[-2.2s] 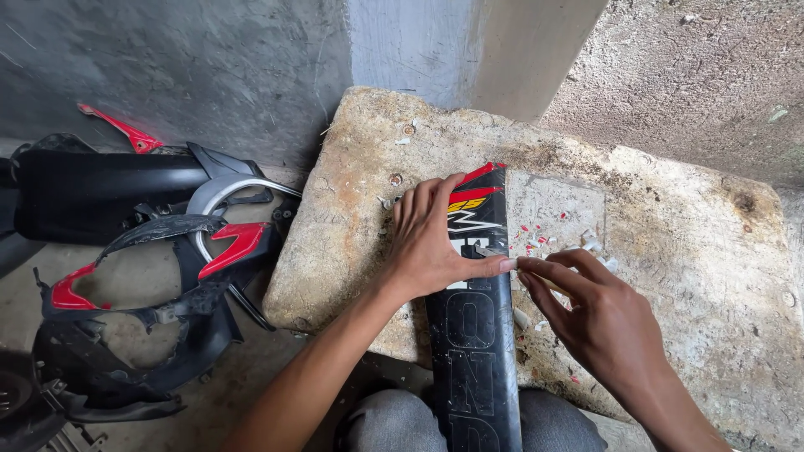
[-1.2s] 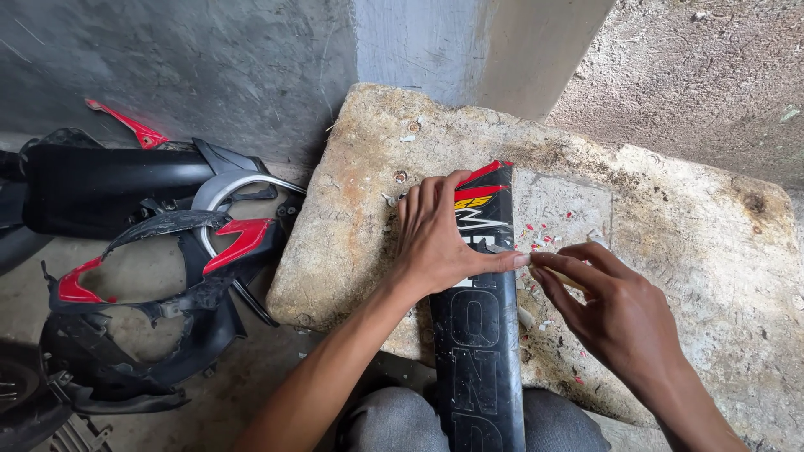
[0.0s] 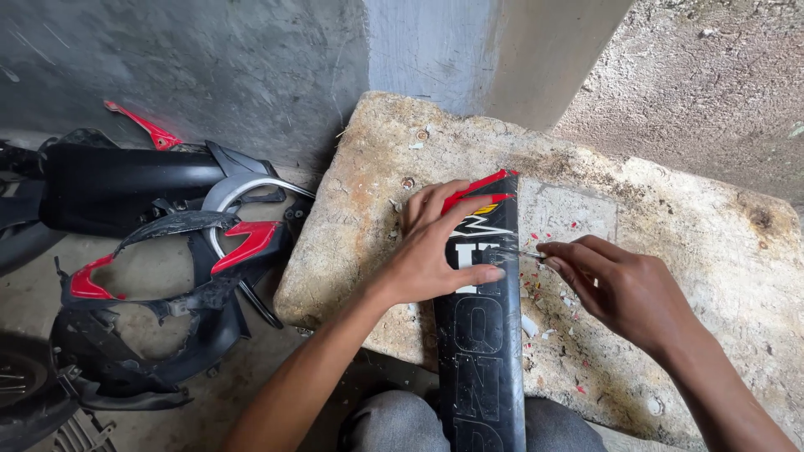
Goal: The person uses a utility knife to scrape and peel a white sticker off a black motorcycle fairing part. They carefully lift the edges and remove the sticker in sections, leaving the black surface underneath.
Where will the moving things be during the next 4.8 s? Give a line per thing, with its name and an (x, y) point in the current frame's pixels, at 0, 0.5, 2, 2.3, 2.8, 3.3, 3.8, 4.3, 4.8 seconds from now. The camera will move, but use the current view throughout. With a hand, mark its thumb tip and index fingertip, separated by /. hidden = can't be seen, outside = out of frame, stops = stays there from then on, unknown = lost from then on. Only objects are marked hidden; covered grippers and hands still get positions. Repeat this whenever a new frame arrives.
yellow utility knife: (555, 261) (558, 296) (551, 300) (552, 301) (550, 284) (543, 266) (539, 264) (540, 267) (544, 274)
left hand: (502, 279)/(487, 203) (492, 240)/(488, 237) (489, 235)/(489, 234) (482, 211)/(472, 217) (378, 184)/(367, 176) (499, 282)/(452, 178) (506, 265)/(455, 180) stops
right hand: (556, 268)/(546, 257) (545, 319)/(550, 282) (508, 343)/(534, 288) (508, 343)/(538, 286) (564, 294)/(537, 270) (528, 274)/(529, 265) (524, 271)/(526, 265) (524, 271)/(526, 263) (527, 276)/(519, 262)

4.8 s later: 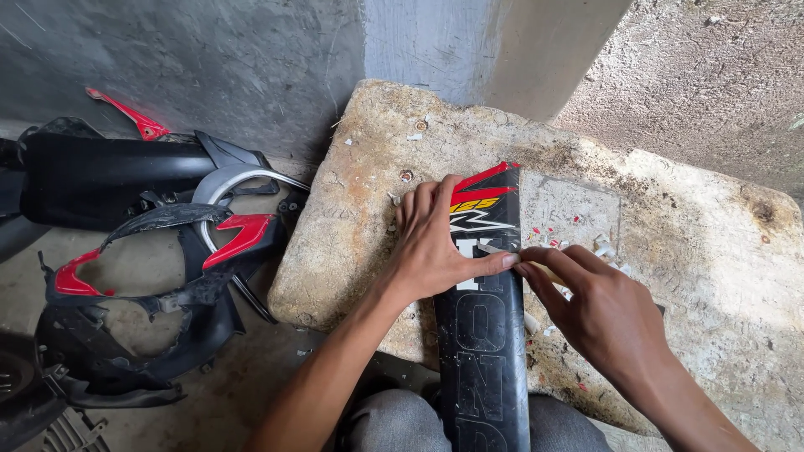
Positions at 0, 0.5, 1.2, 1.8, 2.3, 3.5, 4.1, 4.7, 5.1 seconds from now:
yellow utility knife: (548, 274) (550, 273) (540, 296) (536, 300) (537, 300) (539, 297) (543, 298) (548, 296) (549, 293)
left hand: (511, 263)/(459, 176) (512, 264)/(458, 175) (479, 245)/(481, 245) (489, 239)/(477, 235) (480, 239)/(481, 238) (453, 206)/(461, 164) (441, 250)/(424, 192) (499, 294)/(529, 261) (492, 258)/(513, 217)
right hand: (530, 275)/(523, 260) (529, 277)/(529, 261) (518, 319)/(522, 288) (501, 335)/(516, 288) (502, 334)/(515, 284) (502, 332)/(517, 280) (507, 330)/(521, 280) (508, 335)/(535, 279) (511, 332)/(542, 273)

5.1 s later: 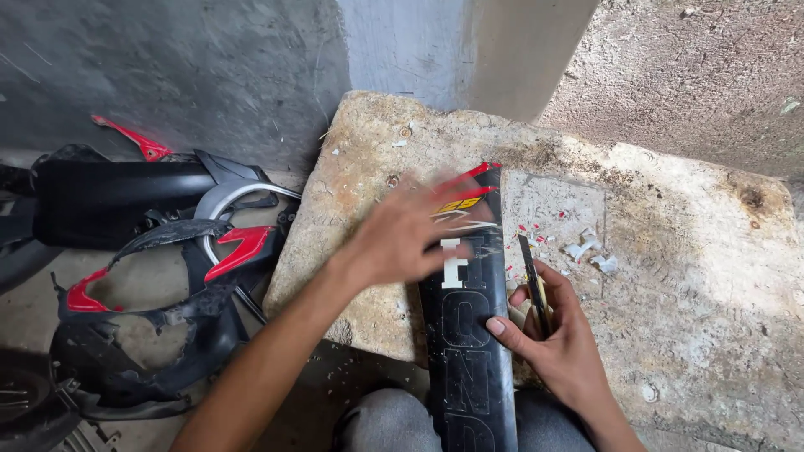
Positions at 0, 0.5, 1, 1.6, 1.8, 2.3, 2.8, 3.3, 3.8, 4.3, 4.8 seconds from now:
yellow utility knife: (534, 286) (540, 284) (532, 305) (531, 308) (532, 306) (531, 307) (542, 316) stops
left hand: (473, 255)/(493, 214) (410, 207)/(400, 170) (447, 279)/(423, 213) (488, 302)/(439, 221) (487, 299)/(440, 220) (490, 297)/(438, 222) (503, 301)/(442, 218) (506, 300)/(446, 218) (508, 304)/(452, 214) (505, 295)/(450, 213) (502, 300)/(446, 217)
right hand: (498, 328)/(527, 268) (499, 327)/(532, 268) (522, 312)/(513, 289) (530, 322)/(513, 309) (532, 322)/(516, 304) (534, 322)/(514, 302) (536, 327)/(525, 312) (536, 324)/(525, 313) (540, 327)/(529, 315) (540, 320)/(528, 303) (532, 321)/(523, 308)

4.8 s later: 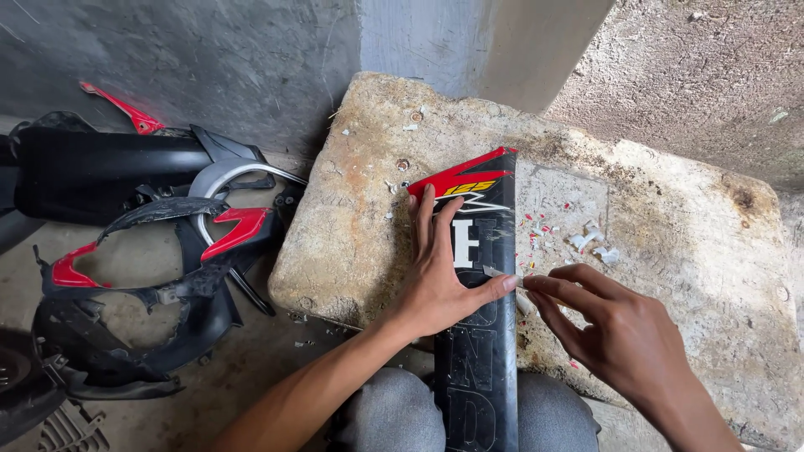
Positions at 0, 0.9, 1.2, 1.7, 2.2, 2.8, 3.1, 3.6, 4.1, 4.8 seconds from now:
yellow utility knife: (550, 293) (556, 265) (541, 274) (517, 281) (515, 282) (515, 291) stops
left hand: (511, 282)/(459, 197) (469, 230)/(467, 232) (472, 283)/(407, 174) (476, 293)/(393, 197) (475, 286)/(437, 212) (474, 288)/(442, 227) stops
right hand: (541, 302)/(532, 290) (552, 265)/(543, 248) (529, 284)/(524, 270) (509, 297)/(499, 274) (508, 300)/(498, 279) (501, 308)/(498, 285) (499, 306)/(500, 285) (498, 307)/(499, 289) (491, 304)/(496, 288) (493, 302)/(496, 287)

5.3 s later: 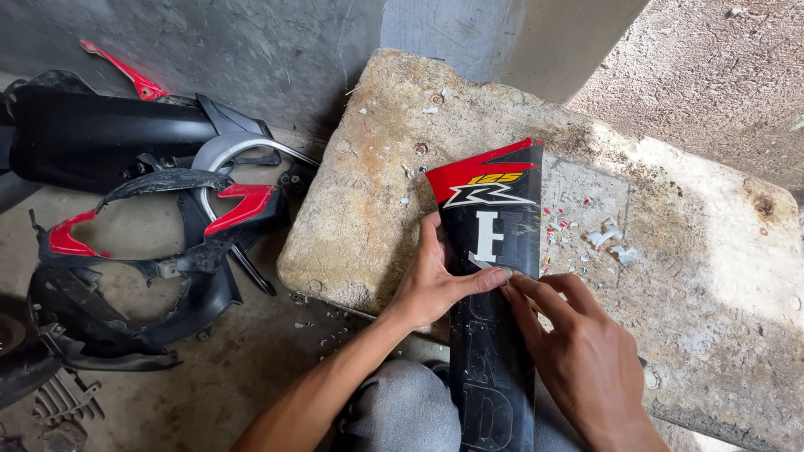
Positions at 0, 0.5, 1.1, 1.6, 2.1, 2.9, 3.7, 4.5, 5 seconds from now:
yellow utility knife: (534, 294) (535, 296) (547, 287) (545, 287) (549, 283) (550, 270) (550, 268) (551, 267) (587, 255)
left hand: (500, 281)/(463, 216) (503, 284)/(461, 216) (505, 284)/(459, 217) (504, 281)/(459, 211) (509, 281)/(460, 214) (513, 275)/(467, 216) (514, 272)/(470, 219) (516, 272)/(471, 221) (483, 277)/(484, 250)
right hand: (512, 300)/(520, 287) (515, 303)/(522, 287) (529, 294)/(530, 278) (528, 296)/(529, 282) (533, 288)/(530, 273) (538, 287)/(528, 270) (538, 283)/(531, 267) (539, 282)/(530, 267) (571, 249)/(554, 248)

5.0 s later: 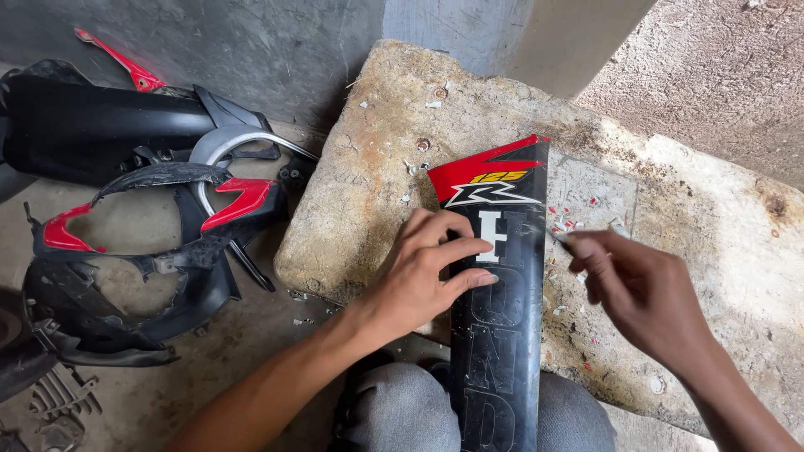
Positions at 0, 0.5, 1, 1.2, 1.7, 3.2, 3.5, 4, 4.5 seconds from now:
left hand: (488, 278)/(489, 250) (486, 253)/(485, 252) (481, 267)/(494, 254) (472, 256)/(487, 246) (462, 251)/(474, 246) (480, 235)/(483, 242) (483, 236)/(484, 239) (489, 252)/(486, 248) (487, 239)/(476, 246)
right hand: (579, 251)/(562, 249) (580, 267)/(582, 240) (531, 276)/(528, 247) (524, 280)/(497, 251) (527, 269)/(507, 250) (528, 231)/(516, 233) (530, 232)/(517, 231) (521, 244)/(512, 243) (506, 263)/(500, 254)

